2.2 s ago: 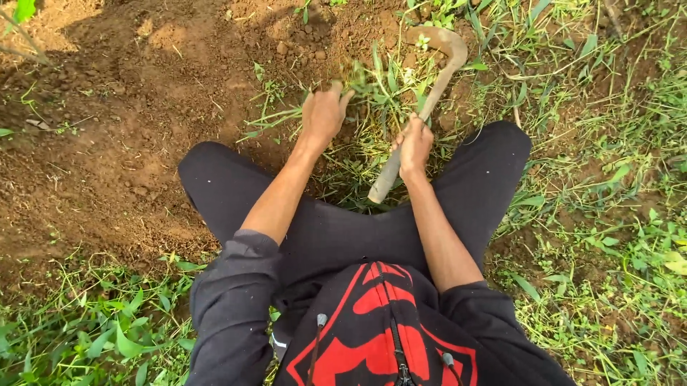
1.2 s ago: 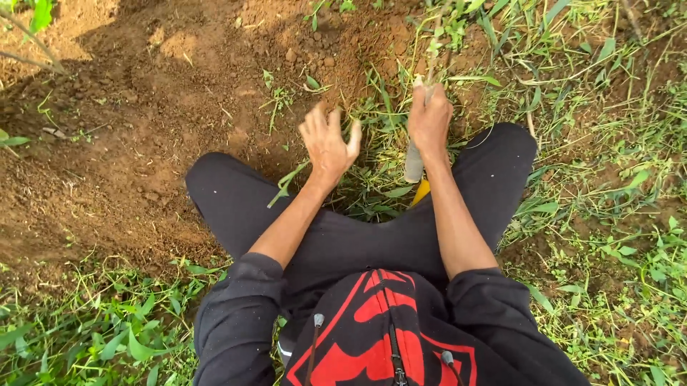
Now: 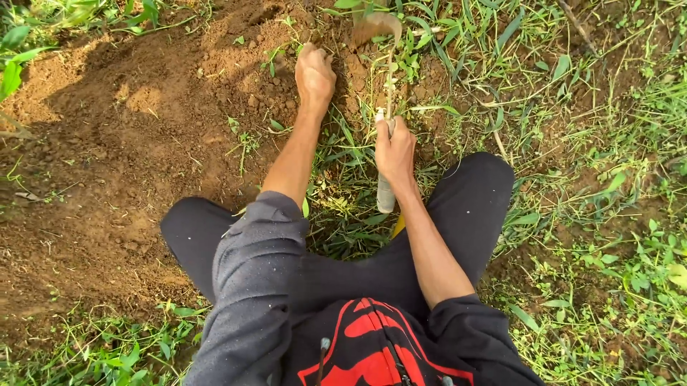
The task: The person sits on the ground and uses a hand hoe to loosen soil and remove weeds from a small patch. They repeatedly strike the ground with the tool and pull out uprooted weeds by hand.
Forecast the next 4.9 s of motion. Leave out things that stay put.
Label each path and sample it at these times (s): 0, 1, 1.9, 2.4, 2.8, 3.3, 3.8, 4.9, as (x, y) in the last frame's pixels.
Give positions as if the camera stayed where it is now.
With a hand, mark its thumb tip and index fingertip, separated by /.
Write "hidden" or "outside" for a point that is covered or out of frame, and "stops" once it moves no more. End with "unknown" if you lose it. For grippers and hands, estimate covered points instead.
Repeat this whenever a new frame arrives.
curved hand hoe: (389, 105) (364, 106) (372, 120) (366, 128) (376, 127) (379, 118) (388, 112) (352, 95)
left hand: (322, 61)/(320, 43) (327, 63)/(325, 62) (326, 80)/(327, 84) (314, 93)/(313, 94) (314, 95)/(312, 95) (315, 97)/(313, 99) (329, 217)/(333, 201) (294, 47)/(295, 47)
right hand: (382, 122)/(379, 133) (361, 115)/(359, 133) (365, 134)/(367, 154) (359, 139)/(362, 156) (368, 142)/(364, 159) (371, 135)/(362, 150) (381, 128)/(374, 141) (346, 105)/(343, 124)

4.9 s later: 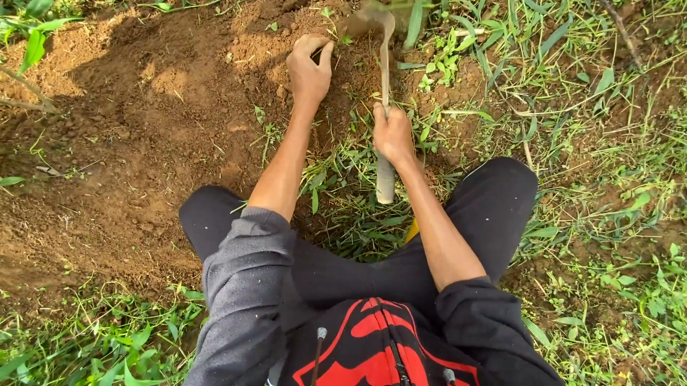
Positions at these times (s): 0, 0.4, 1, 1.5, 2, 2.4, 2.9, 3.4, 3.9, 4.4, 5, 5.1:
curved hand hoe: (385, 96) (385, 86) (419, 96) (408, 120) (421, 115) (420, 113) (424, 112) (424, 113) (416, 120) (420, 116) (426, 113) (428, 111)
small leafy weed sprig: (341, 39) (335, 51) hidden hidden hidden hidden hidden hidden hidden hidden hidden hidden
left hand: (330, 42)/(330, 42) (327, 55)/(331, 50) (371, 98)/(362, 80) (362, 93)/(369, 95) (335, 35)/(345, 39) (335, 32)/(350, 45) (366, 49)/(364, 69) (370, 78)/(368, 80) (382, 134)/(372, 134) (378, 51)/(375, 57) (367, 58)/(363, 69) (367, 56)/(361, 46)
right hand: (378, 106)/(373, 126) (378, 98)/(371, 118) (412, 110)/(406, 109) (404, 130)/(396, 145) (410, 124)/(405, 138) (409, 123)/(404, 134) (415, 123)/(410, 133) (413, 124)/(407, 138) (407, 126)/(400, 140) (414, 131)/(406, 140) (417, 122)/(410, 131) (420, 120)/(413, 128)

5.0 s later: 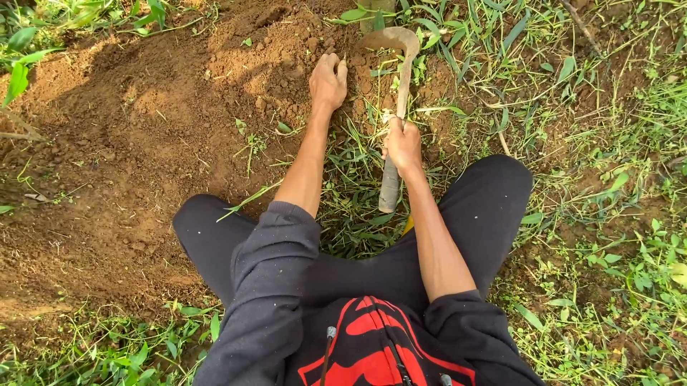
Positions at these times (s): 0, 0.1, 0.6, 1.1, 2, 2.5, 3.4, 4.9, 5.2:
curved hand hoe: (401, 112) (403, 110) (403, 107) (389, 107) (374, 149) (370, 162) (378, 167) (379, 133) (385, 173)
clump of leafy grass weeds: hidden hidden hidden hidden hidden hidden hidden (346, 140) (341, 160)
left hand: (342, 65)/(339, 75) (342, 62)/(335, 54) (333, 60)/(330, 74) (324, 77)/(326, 85) (319, 114)/(320, 118) (289, 130)/(291, 137) (333, 158)/(311, 133) (337, 161)/(341, 168) (341, 163)/(330, 174)
right hand: (394, 121)/(388, 130) (396, 119)/(391, 127) (397, 117)/(391, 128) (381, 122)/(374, 130) (366, 159)/(359, 178) (364, 169)/(357, 189) (374, 179)/(353, 195) (372, 142)/(373, 155) (382, 181)/(380, 203)

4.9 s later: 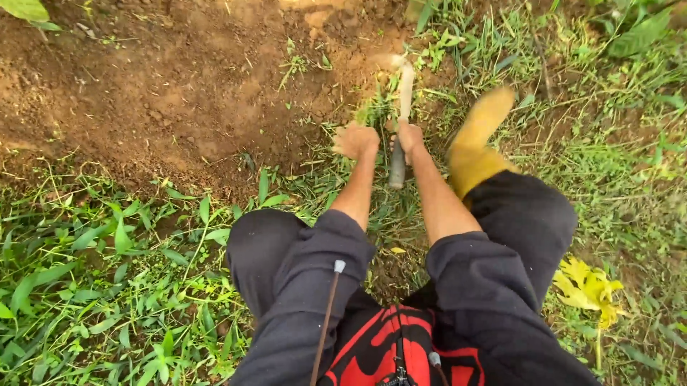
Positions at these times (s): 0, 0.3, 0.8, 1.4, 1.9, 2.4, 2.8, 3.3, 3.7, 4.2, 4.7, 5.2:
curved hand hoe: (405, 114) (404, 154) (408, 155) (394, 172) (421, 141) (408, 169) (408, 143) (429, 156) (395, 184) (386, 189) (407, 186) (404, 191)
clump of leafy grass weeds: (374, 109) (368, 128) (376, 125) (371, 144) (369, 148) (369, 148) (368, 146) (365, 149) (366, 146) (362, 150) (372, 154) (364, 151)
left hand: (359, 127)/(360, 134) (368, 132)/(352, 137) (363, 132)/(354, 137) (363, 143)/(352, 147) (361, 149)/(349, 152) (360, 152)/(350, 155) (364, 152)/(353, 154) (352, 151)/(339, 156) (350, 152)/(336, 156) (346, 153)/(353, 163) (354, 164)/(345, 168) (352, 168)/(338, 173)
right hand: (396, 120)/(392, 132) (400, 159)/(390, 179) (398, 163)/(389, 182) (385, 179)/(378, 199) (412, 146)/(397, 154) (396, 177)/(386, 196) (402, 148)/(388, 166) (413, 165)/(401, 179) (386, 191)/(384, 208) (377, 201)/(375, 212) (394, 201)/(393, 211) (405, 195)/(401, 203)

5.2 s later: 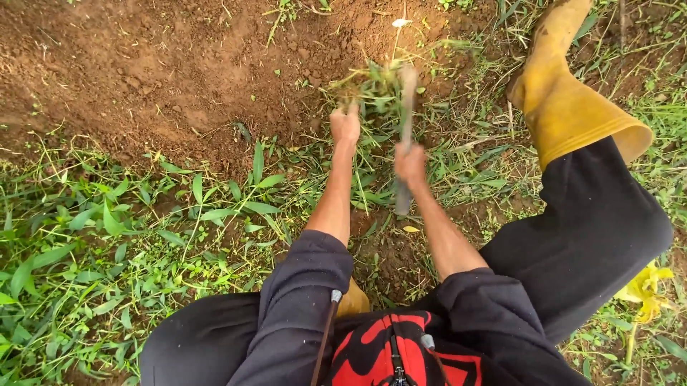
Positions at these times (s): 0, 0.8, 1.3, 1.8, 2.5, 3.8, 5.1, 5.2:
curved hand hoe: (407, 133) (390, 145) (393, 132) (388, 132) (446, 107) (422, 105) (390, 152) (392, 152)
clump of leafy grass weeds: (367, 88) (354, 98) (348, 94) (336, 104) (322, 82) hidden hidden hidden
tuft of thin weeds with roots: hidden hidden hidden hidden hidden (312, 104) (329, 105) (332, 102)
left hand: (353, 105)/(339, 114) (324, 105)/(328, 116) (324, 101)/(328, 114) (314, 121)/(322, 130) (316, 102)/(325, 107) (321, 123)/(298, 107) (342, 103)/(334, 109) (352, 90)/(339, 107)
right hand: (407, 137)/(403, 146) (380, 157)/(379, 165) (389, 140)/(382, 158) (380, 146)/(381, 157) (428, 111)/(406, 130) (398, 116)/(388, 134) (382, 166)/(379, 179) (382, 166)/(377, 176)

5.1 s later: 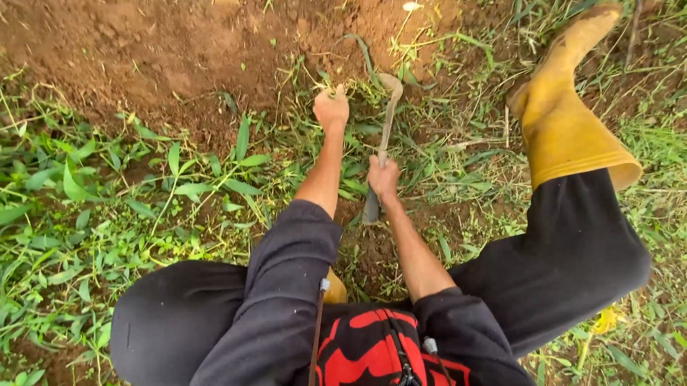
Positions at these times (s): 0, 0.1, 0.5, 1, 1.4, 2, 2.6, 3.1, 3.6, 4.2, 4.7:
curved hand hoe: (384, 144) (386, 145) (378, 140) (449, 98) (381, 145) outside (348, 109) (370, 35) (364, 87) (344, 46) (334, 1)
tuft of thin weeds with roots: (326, 86) (330, 84) (343, 87) (340, 92) (340, 88) hidden hidden hidden hidden hidden hidden
thin-stemmed green weed sprig: outside outside outside outside outside outside outside outside outside (271, 7) (261, 1)
left hand: (341, 86)/(331, 91) (353, 73)/(337, 90) (368, 76)/(344, 95) (353, 100)/(339, 100) (346, 92)/(337, 93) (318, 93)/(312, 85) (279, 63)/(275, 52) (302, 24)/(294, 21) (299, 0)/(297, 6) (287, 22)/(293, 21) (282, 26)/(276, 35)
right hand: (374, 157)/(370, 171) (374, 158)/(368, 168) (368, 155)/(366, 169) (427, 106)/(413, 124) (363, 158)/(360, 170) (381, 10)/(366, 29) (343, 122)/(342, 142) (367, 53)/(358, 69) (361, 106)/(354, 125) (341, 58)/(339, 75) (328, 17)/(322, 48)

